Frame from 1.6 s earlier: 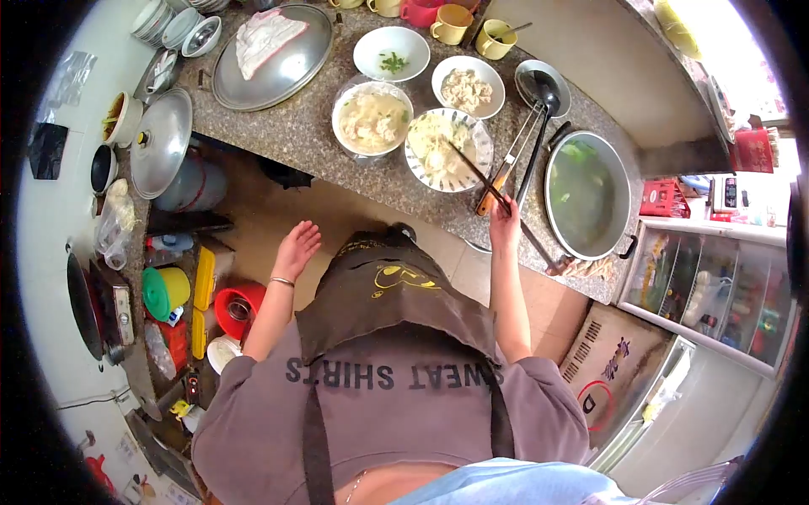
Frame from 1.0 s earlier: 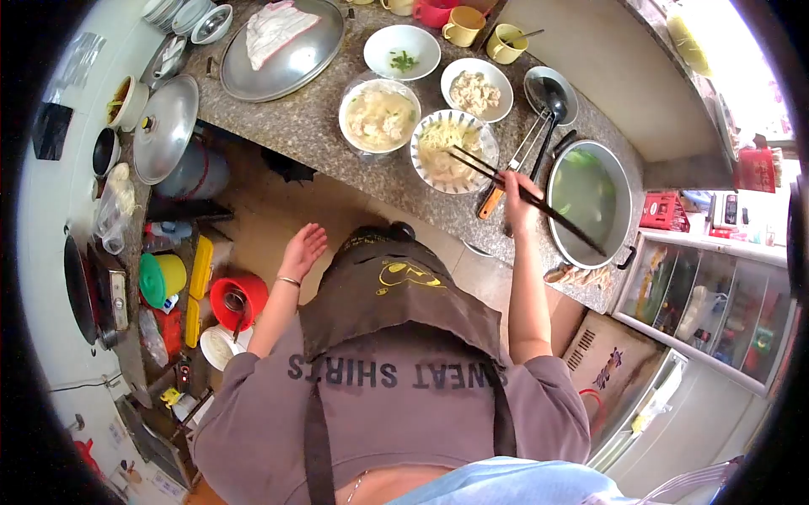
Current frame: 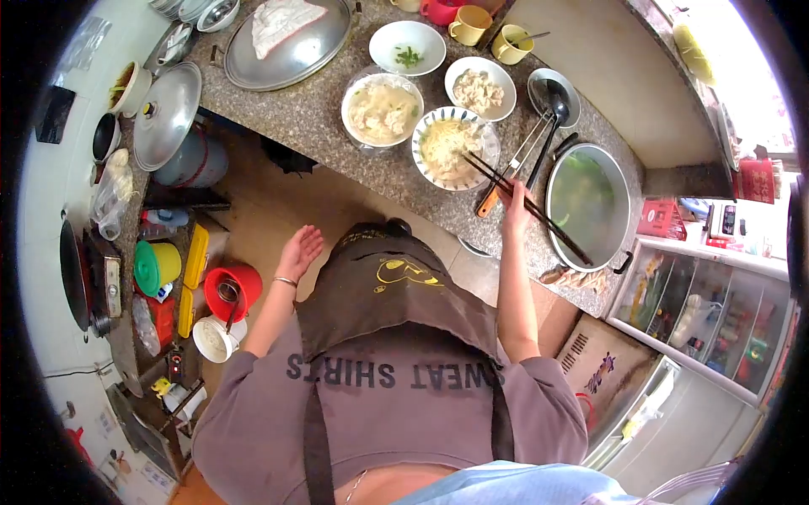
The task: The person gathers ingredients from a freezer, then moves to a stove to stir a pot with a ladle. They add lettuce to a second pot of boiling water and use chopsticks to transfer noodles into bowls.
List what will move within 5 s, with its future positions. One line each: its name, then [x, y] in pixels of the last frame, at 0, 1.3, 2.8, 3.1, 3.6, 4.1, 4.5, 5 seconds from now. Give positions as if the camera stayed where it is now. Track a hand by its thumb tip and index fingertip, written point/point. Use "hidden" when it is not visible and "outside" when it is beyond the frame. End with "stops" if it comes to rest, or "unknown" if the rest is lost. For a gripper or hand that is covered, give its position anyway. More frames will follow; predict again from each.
long dark chopsticks: [527, 206] [524, 194] [500, 203] [501, 205] [526, 213] [536, 220] [525, 199] [534, 191]
right hand: [519, 185]/[510, 182] [504, 172]/[501, 171] [510, 201]/[503, 197] [513, 207]/[508, 202] [536, 210]/[528, 204] [546, 206]/[534, 202] [515, 176]/[505, 178] [523, 169]/[511, 171]

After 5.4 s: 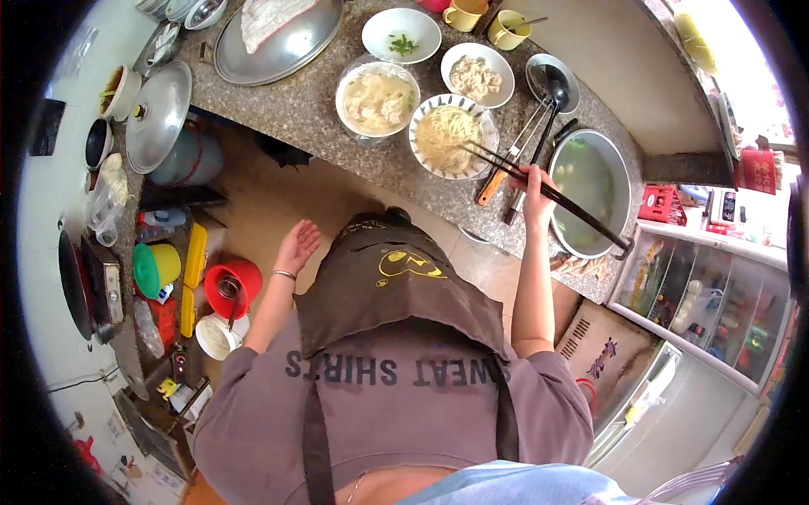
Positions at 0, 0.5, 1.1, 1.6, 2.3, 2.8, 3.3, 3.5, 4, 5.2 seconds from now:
long dark chopsticks: [546, 192] [544, 176] [542, 163] [539, 178] [546, 183] [528, 198] [547, 194] [530, 183] [543, 191] [400, 179]
portion of noodles: [449, 136] [450, 137] [452, 137] [450, 136] [458, 126] [452, 133] [449, 138] [450, 137] [451, 136] [423, 115]
left hand: [301, 222]/[310, 223] [304, 225]/[313, 225] [304, 230]/[312, 230] [299, 233]/[308, 232] [299, 230]/[307, 231] [301, 230]/[309, 230] [304, 229]/[313, 229] [303, 225]/[312, 226] [304, 227]/[312, 227] [215, 147]/[222, 151]
right hand: [532, 169]/[521, 171] [524, 155]/[515, 159] [524, 144]/[516, 147] [528, 160]/[517, 163] [562, 184]/[553, 179] [544, 196]/[533, 186] [539, 173]/[528, 171] [515, 160]/[506, 159] [531, 171]/[522, 171] [404, 159]/[401, 158]

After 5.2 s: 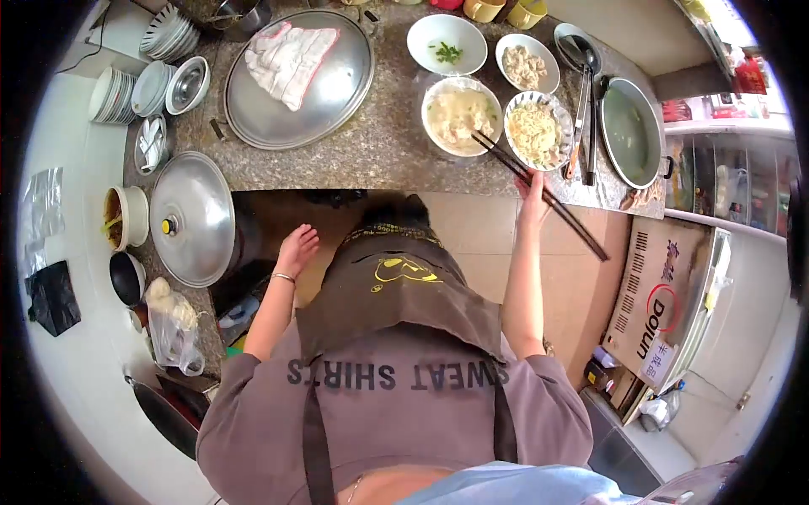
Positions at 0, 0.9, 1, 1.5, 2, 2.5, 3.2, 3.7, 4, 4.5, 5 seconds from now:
long dark chopsticks: [541, 192] [516, 184] [516, 179] [553, 176] [546, 170] [558, 165] [518, 179] [534, 174] [535, 164] [534, 189] [549, 174]
right hand: [540, 174]/[531, 172] [530, 184]/[523, 178] [534, 183]/[526, 177] [556, 162]/[545, 158] [541, 148]/[529, 148] [542, 139]/[532, 138] [527, 169]/[517, 165] [547, 176]/[537, 168] [554, 173]/[545, 164] [543, 180]/[531, 171] [544, 150]/[530, 151]

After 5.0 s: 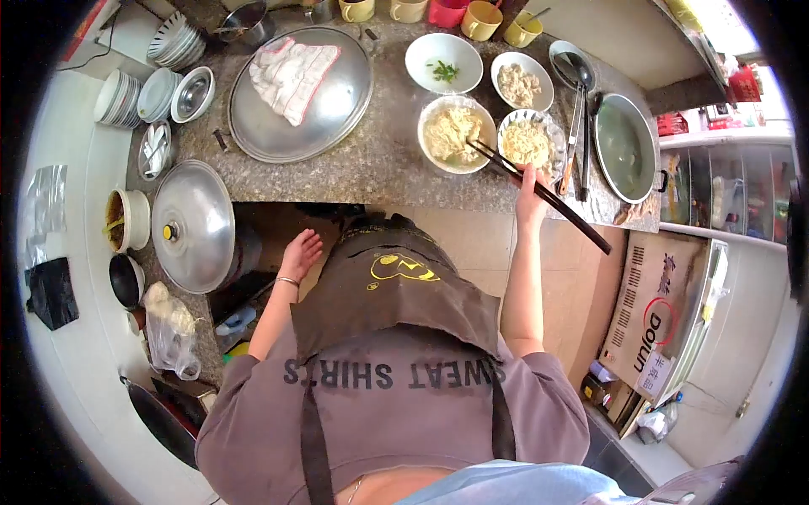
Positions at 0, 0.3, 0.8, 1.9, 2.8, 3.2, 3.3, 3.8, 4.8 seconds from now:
long dark chopsticks: [538, 191] [542, 183] [529, 178] [531, 187] [515, 187] [523, 192] [526, 206] [528, 182] [538, 187]
right hand: [534, 167]/[521, 168] [545, 166]/[531, 167] [526, 158]/[515, 159] [527, 171]/[520, 170] [533, 198]/[524, 190] [542, 194]/[530, 185] [538, 193]/[525, 186] [519, 159]/[510, 158] [524, 169]/[517, 168]

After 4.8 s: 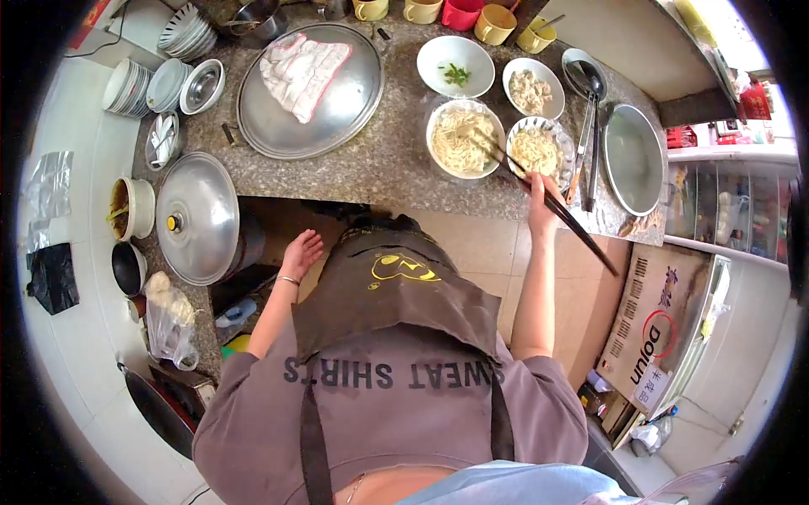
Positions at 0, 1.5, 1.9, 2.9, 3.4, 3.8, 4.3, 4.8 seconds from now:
long dark chopsticks: [545, 197] [509, 207] [527, 192] [535, 192] [545, 200] [542, 202] [542, 221] [596, 226]
left hand: [308, 231]/[315, 232] [306, 235]/[313, 236] [307, 234]/[315, 235] [306, 230]/[313, 231] [305, 225]/[313, 226] [303, 227]/[310, 228] [308, 225]/[315, 227] [361, 214]/[365, 215]
right hand: [532, 178]/[525, 177] [524, 203]/[512, 196] [548, 201]/[535, 193] [525, 169]/[518, 171] [529, 174]/[523, 179] [528, 175]/[521, 178] [542, 201]/[529, 203] [600, 209]/[588, 208]

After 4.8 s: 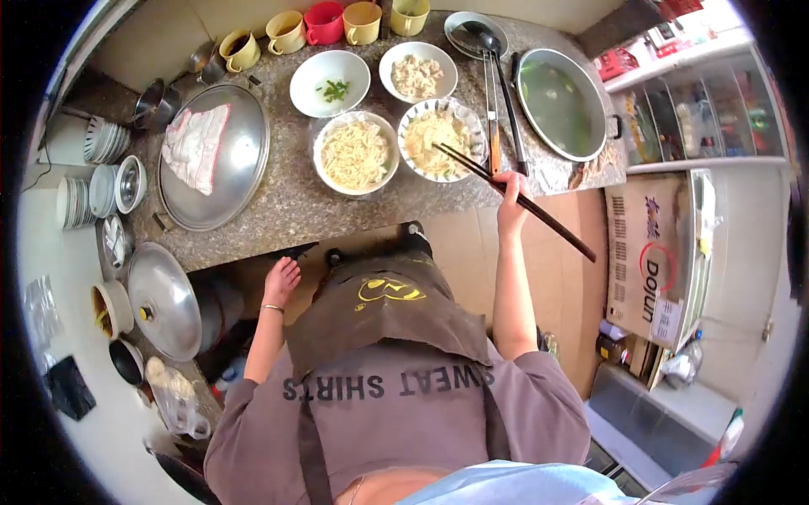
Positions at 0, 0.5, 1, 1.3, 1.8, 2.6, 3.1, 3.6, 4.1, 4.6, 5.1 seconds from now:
long dark chopsticks: [517, 197] [576, 195] [481, 115] [481, 115] [481, 115] hidden hidden hidden hidden hidden hidden
black ladle: [507, 96] [507, 96] [507, 96] [503, 76] [538, 77] [311, 93] [228, 174] [226, 179] [224, 173] [227, 181] [224, 182]
large metal lid: [214, 157] [214, 157] [214, 157] [214, 157] [209, 159] [145, 295] [152, 314] [143, 312] stops
white cloth with pink trim: [195, 146] [195, 146] [195, 146] [195, 146] [193, 141] [124, 305] [143, 324] [133, 324] stops
large metal stockpot: hidden hidden hidden hidden hidden [195, 171] [195, 171] [192, 170] [177, 175] stops
left hand: [284, 259]/[291, 259] [359, 254]/[363, 254] [348, 249]/[350, 249] [307, 252]/[309, 253] [189, 153]/[175, 147] [115, 312]/[107, 305] [136, 327]/[129, 327] [156, 222]/[160, 224] [143, 220]/[148, 220] stops
right hand: [513, 177]/[499, 181] [591, 194]/[574, 189] [524, 143]/[531, 132] [519, 139]/[524, 127] [523, 157]/[523, 157] [323, 204]/[330, 196] [248, 219]/[252, 223] [228, 195]/[231, 193] [225, 186]/[227, 187] [226, 182]/[223, 189] [220, 183]/[220, 189]

